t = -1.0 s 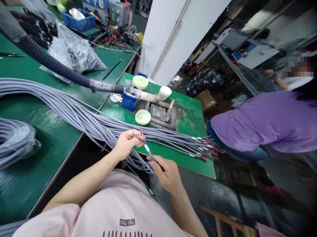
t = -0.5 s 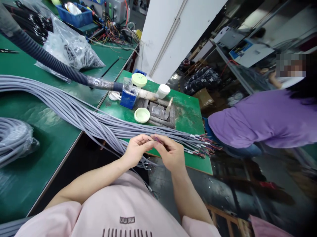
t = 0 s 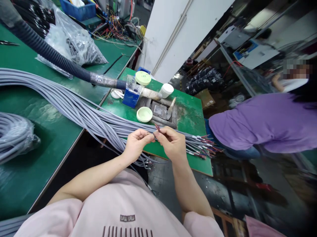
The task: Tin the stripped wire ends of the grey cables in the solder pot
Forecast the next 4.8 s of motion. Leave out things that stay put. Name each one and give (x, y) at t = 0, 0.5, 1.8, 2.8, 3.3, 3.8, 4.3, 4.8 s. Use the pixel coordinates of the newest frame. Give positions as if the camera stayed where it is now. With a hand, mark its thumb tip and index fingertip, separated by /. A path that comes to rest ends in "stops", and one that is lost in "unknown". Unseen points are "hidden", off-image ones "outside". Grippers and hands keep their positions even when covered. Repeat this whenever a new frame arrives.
grey cable with stripped wire ends: (156, 134) (165, 146) (173, 135) (174, 135) (172, 156) (157, 134) (164, 146) (162, 152)
left hand: (155, 136)/(150, 138) (142, 135)/(140, 133) (142, 135)/(146, 130) (142, 135)/(145, 130) (155, 134)/(153, 127) (149, 123)/(149, 124) (158, 132)/(163, 134) (161, 140)/(164, 143)
right hand: (156, 133)/(154, 137) (147, 112)/(148, 116) (163, 110)/(164, 111) (165, 109)/(167, 114) (156, 126)/(161, 135) (155, 134)/(152, 123) (164, 132)/(161, 123) (159, 126)/(161, 131)

